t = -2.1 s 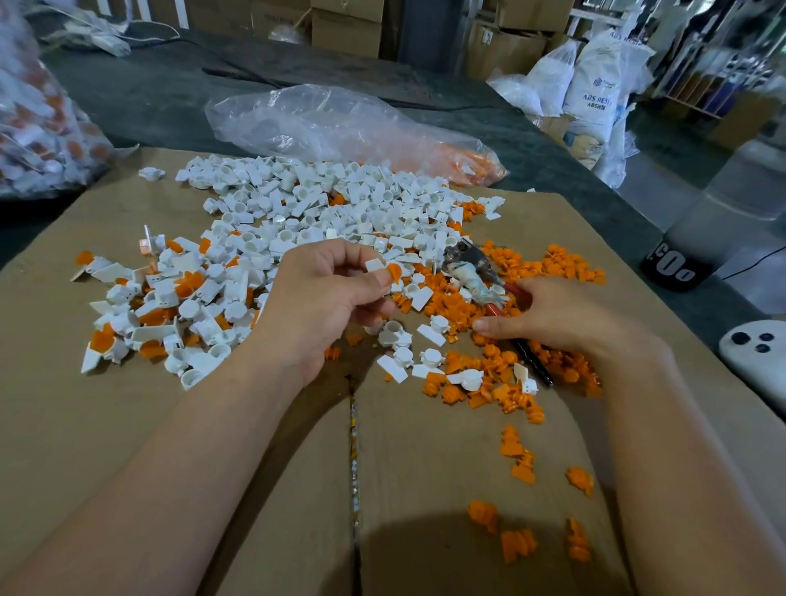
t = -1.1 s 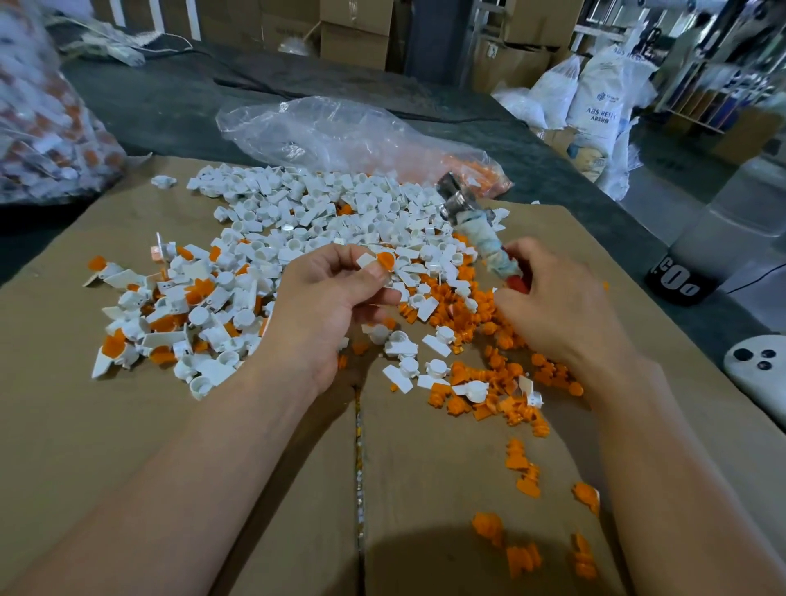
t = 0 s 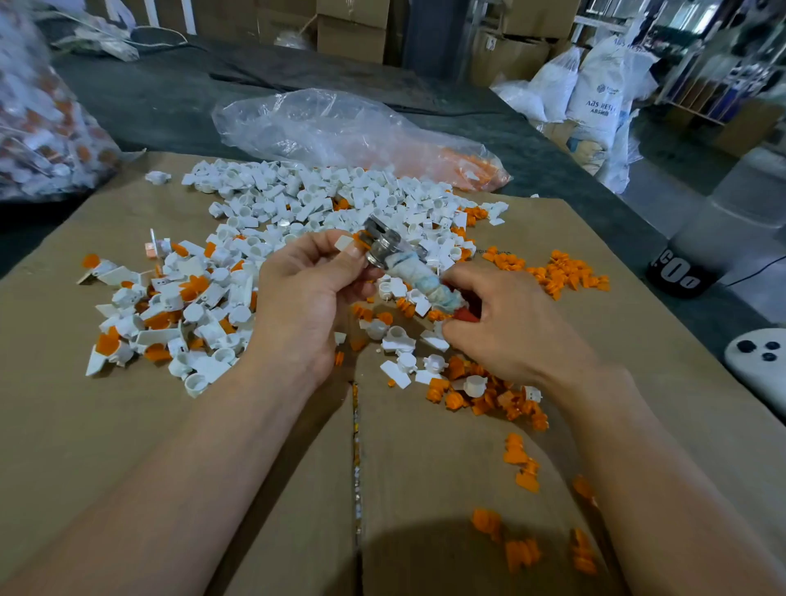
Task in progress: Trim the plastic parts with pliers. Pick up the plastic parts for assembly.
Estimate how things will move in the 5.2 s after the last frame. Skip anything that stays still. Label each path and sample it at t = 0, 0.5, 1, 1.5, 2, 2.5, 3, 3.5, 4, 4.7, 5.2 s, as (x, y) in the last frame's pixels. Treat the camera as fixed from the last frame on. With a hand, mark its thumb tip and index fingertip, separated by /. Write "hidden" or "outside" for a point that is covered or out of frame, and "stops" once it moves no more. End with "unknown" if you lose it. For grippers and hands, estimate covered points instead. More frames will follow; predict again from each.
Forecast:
red-handled pliers wrapped in tape: (430, 284) (424, 288) (422, 287) (477, 270) (478, 291) (474, 295) (472, 297) (471, 281) stops
white plastic part with orange cap: (352, 242) (345, 246) (346, 242) (344, 233) (294, 224) (181, 239) hidden hidden hidden hidden hidden
small white plastic part: hidden hidden hidden hidden hidden hidden hidden hidden (346, 290) (363, 259) (376, 267)
left hand: (361, 248)/(362, 243) (354, 250)/(357, 249) (356, 251)/(359, 245) (352, 234)/(358, 250) (322, 224)/(331, 233) (205, 236)/(234, 230) (329, 261)/(341, 254) (335, 305)/(348, 279) (358, 289)/(355, 263) (370, 268)/(376, 255) (396, 285)/(389, 249)
right hand: (440, 320)/(435, 303) (430, 316)/(438, 318) (427, 314)/(435, 312) (460, 292)/(490, 258) (453, 307)/(490, 273) (449, 316)/(487, 274) (450, 309)/(481, 272) (400, 325)/(401, 307) (390, 349)/(377, 322) (395, 330)/(372, 311) (417, 298)/(397, 275)

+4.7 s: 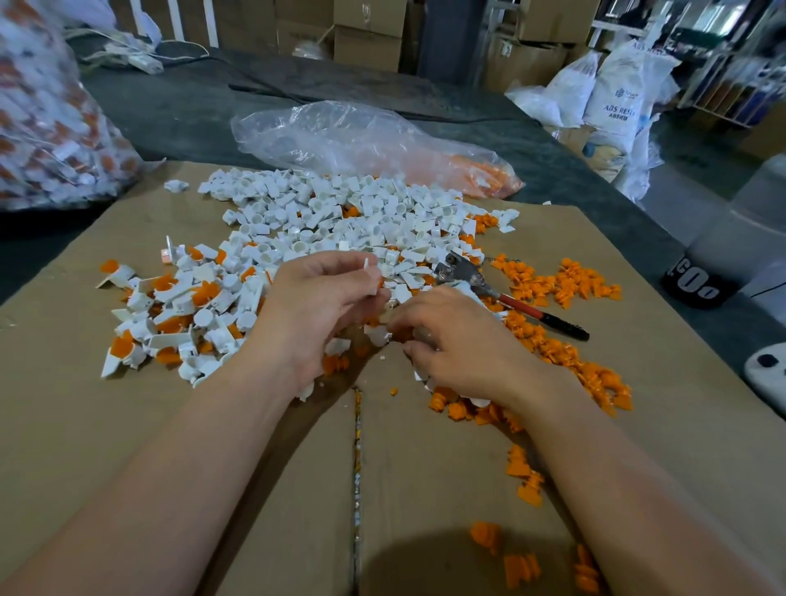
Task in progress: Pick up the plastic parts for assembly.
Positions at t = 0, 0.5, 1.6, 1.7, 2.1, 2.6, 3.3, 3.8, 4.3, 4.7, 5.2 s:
small white plastic part: (368, 267) (380, 275) (399, 288) (403, 286) (408, 289) (407, 283) (399, 283) stops
left hand: (375, 276)/(381, 264) (398, 294)/(393, 258) (410, 313)/(412, 275) (415, 307)/(412, 276) (429, 308)/(421, 281) (417, 289)/(421, 270) (407, 286)/(408, 289) (408, 309)/(402, 305) stops
right hand: (399, 338)/(377, 318) (422, 306)/(403, 283) (412, 294)/(415, 292) (413, 294)/(417, 293) (410, 298)/(417, 296) (407, 301)/(413, 295) (401, 309)/(399, 272) (402, 316)/(397, 278) (408, 315)/(403, 270) (408, 316)/(407, 272) (406, 316)/(400, 276)

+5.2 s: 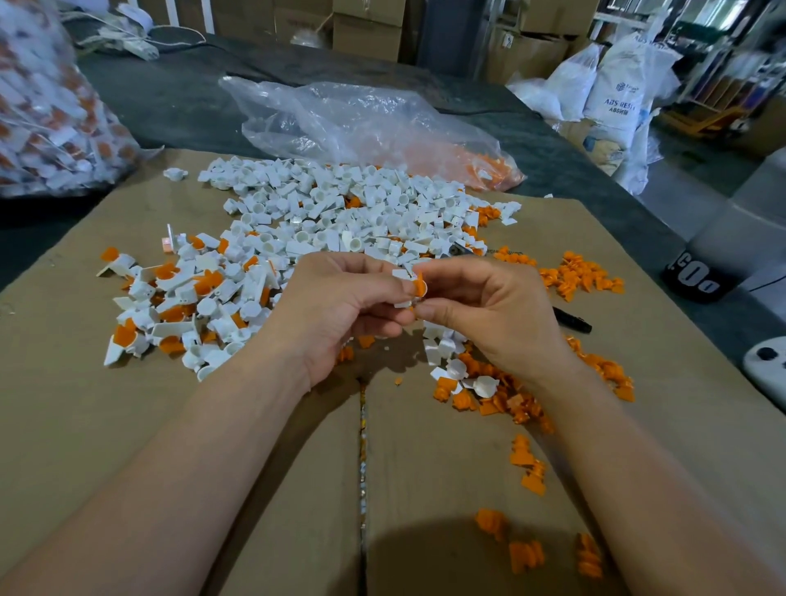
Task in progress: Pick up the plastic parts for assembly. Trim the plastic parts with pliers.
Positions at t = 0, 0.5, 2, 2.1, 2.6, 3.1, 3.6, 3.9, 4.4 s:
red-handled pliers wrapped in tape: (480, 283) (480, 283) (480, 283) (480, 283) (480, 283) (486, 300) (500, 280) (501, 250) (453, 277)
small white plastic part: (404, 278) (409, 277) (406, 284) (405, 284) (400, 276) (400, 275) (390, 268) (375, 252) (355, 236)
small orange plastic cap: (420, 286) (425, 289) (423, 292) (422, 292) (415, 284) (416, 283) (406, 271) (391, 253) (372, 231)
left hand: (415, 296)/(406, 292) (418, 292)/(417, 289) (416, 301)/(411, 297) (416, 302)/(411, 298) (413, 290)/(404, 290) (415, 288)/(405, 288) (407, 277)/(396, 278) (392, 257)/(385, 257) (371, 237)/(368, 236)
right hand: (411, 306)/(407, 266) (423, 301)/(418, 257) (414, 307)/(410, 260) (413, 308)/(409, 267) (506, 259)/(510, 246) (478, 328)/(507, 296) (513, 308)/(513, 296) (512, 278)/(496, 246) (461, 305)/(449, 273)

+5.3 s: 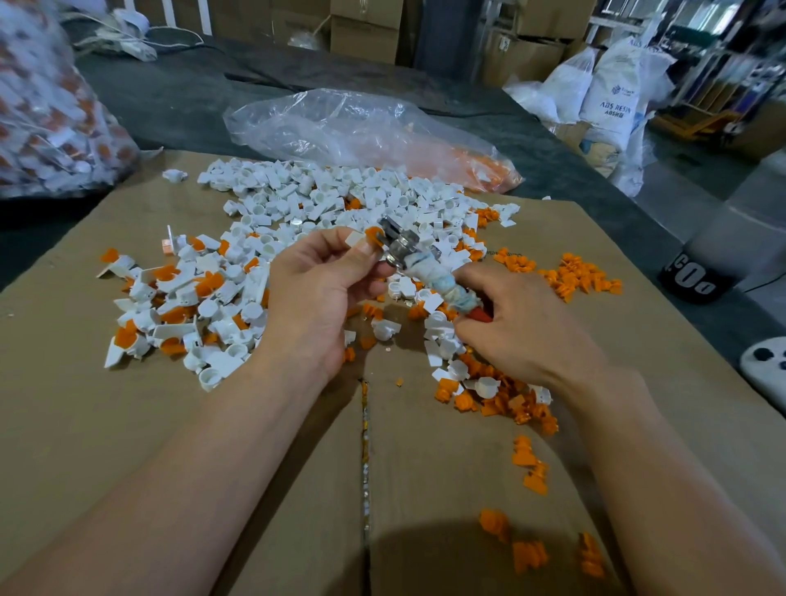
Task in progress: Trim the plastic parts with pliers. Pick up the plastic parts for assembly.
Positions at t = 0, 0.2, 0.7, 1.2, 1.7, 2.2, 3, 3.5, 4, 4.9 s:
red-handled pliers wrapped in tape: (446, 284) (446, 284) (437, 287) (438, 289) (458, 267) (495, 282) (491, 296) (483, 302) (482, 300) (488, 296)
small white plastic part: (357, 240) (357, 239) (351, 243) (350, 244) (357, 239) (237, 228) hidden hidden hidden hidden
small orange plastic cap: (373, 235) (374, 235) (367, 238) (365, 240) (373, 235) (237, 218) hidden hidden hidden hidden
left hand: (374, 245)/(371, 242) (374, 245)/(371, 242) (366, 247)/(368, 248) (365, 249)/(365, 249) (373, 242)/(367, 244) (235, 217)/(273, 230) (336, 299)/(343, 267) (343, 297)/(355, 280) (357, 278)/(364, 265) (412, 283)/(419, 277)
right hand: (452, 318)/(451, 314) (453, 319)/(459, 317) (447, 315)/(459, 320) (446, 317)/(450, 318) (457, 300)/(458, 279) (475, 303)/(513, 277) (465, 313)/(504, 283) (461, 314)/(495, 280) (463, 309)/(497, 278) (405, 299)/(406, 275)

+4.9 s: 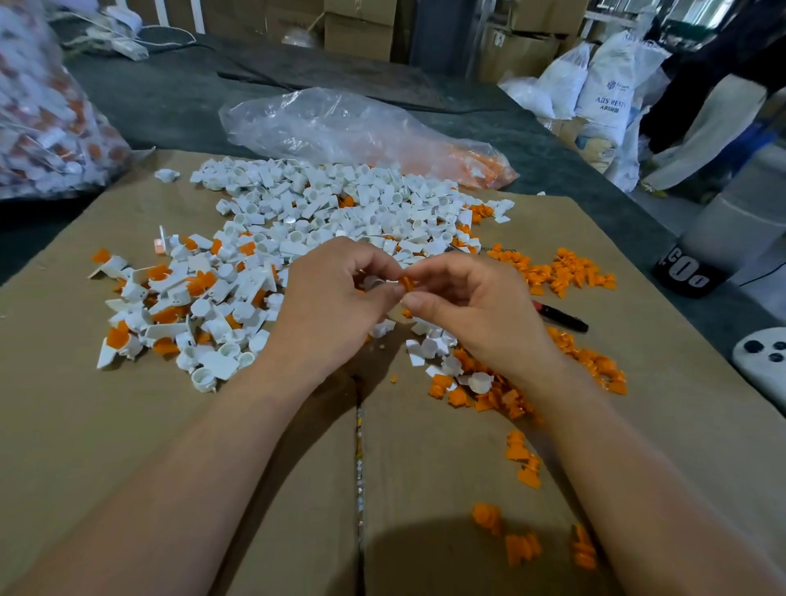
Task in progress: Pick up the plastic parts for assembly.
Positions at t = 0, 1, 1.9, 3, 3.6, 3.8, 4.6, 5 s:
small white plastic part: (372, 283) (388, 288) (412, 284) (403, 274) (395, 277) (396, 277) (403, 279) (400, 282)
small orange plastic cap: (407, 283) (403, 287) (425, 276) (416, 280) (411, 282) (412, 284) (419, 291) (416, 292)
left hand: (404, 280)/(411, 274) (410, 306)/(422, 268) (427, 296)/(430, 263) (416, 287)/(415, 273) (407, 289)/(403, 284) (409, 293)/(408, 286) (413, 294)/(415, 285) (410, 300)/(408, 290)
right hand: (397, 295)/(398, 272) (403, 282)/(405, 280) (418, 279)/(419, 283) (401, 293)/(406, 269) (406, 294)/(400, 247) (406, 295)/(402, 263) (417, 289)/(408, 276) (414, 292)/(404, 282)

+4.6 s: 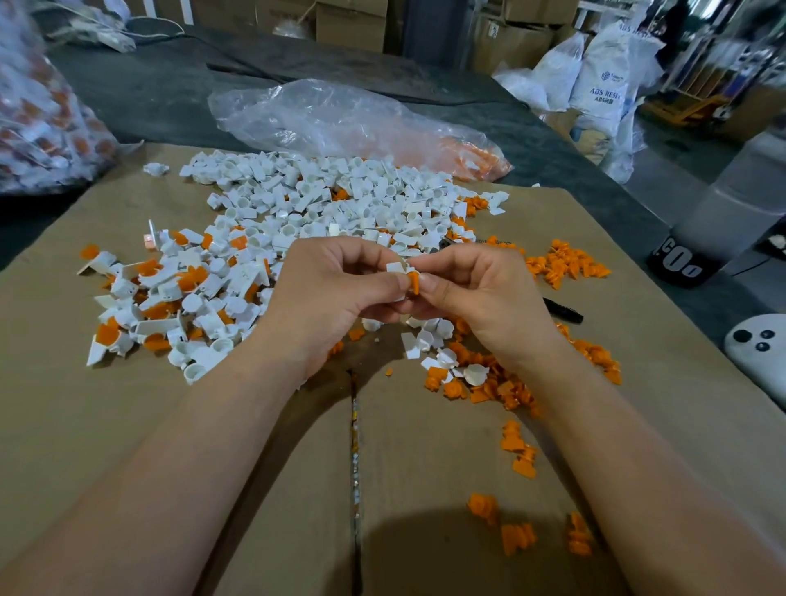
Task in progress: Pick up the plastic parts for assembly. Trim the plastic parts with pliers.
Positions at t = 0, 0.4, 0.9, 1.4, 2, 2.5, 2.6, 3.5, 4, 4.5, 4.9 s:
red-handled pliers wrapped in tape: (474, 283) (474, 283) (474, 283) (474, 283) (474, 283) (474, 283) (475, 292) (488, 226) (467, 244) (432, 262) (432, 263)
small white plastic part: (398, 270) (395, 274) (389, 270) (390, 273) (386, 268) (385, 266) (385, 266) (372, 257) (354, 239) (344, 230) (347, 229)
small orange plastic cap: (414, 283) (411, 284) (404, 277) (406, 283) (402, 276) (401, 274) (401, 274) (390, 265) (372, 241) (362, 228) (364, 229)
left hand: (408, 286)/(410, 277) (405, 292)/(403, 282) (400, 287)/(397, 275) (402, 294)/(399, 282) (400, 284)/(392, 273) (397, 280)/(392, 272) (396, 281)/(393, 273) (386, 271)/(383, 256) (370, 248)/(366, 237) (361, 236)/(358, 230) (365, 235)/(362, 230)
right hand: (412, 281)/(403, 267) (409, 283)/(399, 273) (402, 293)/(393, 254) (398, 299)/(394, 249) (429, 270)/(433, 239) (471, 333)/(495, 285) (472, 326)/(499, 293) (506, 270)/(500, 240) (475, 289)/(468, 267) (440, 309)/(438, 276) (436, 306)/(429, 282)

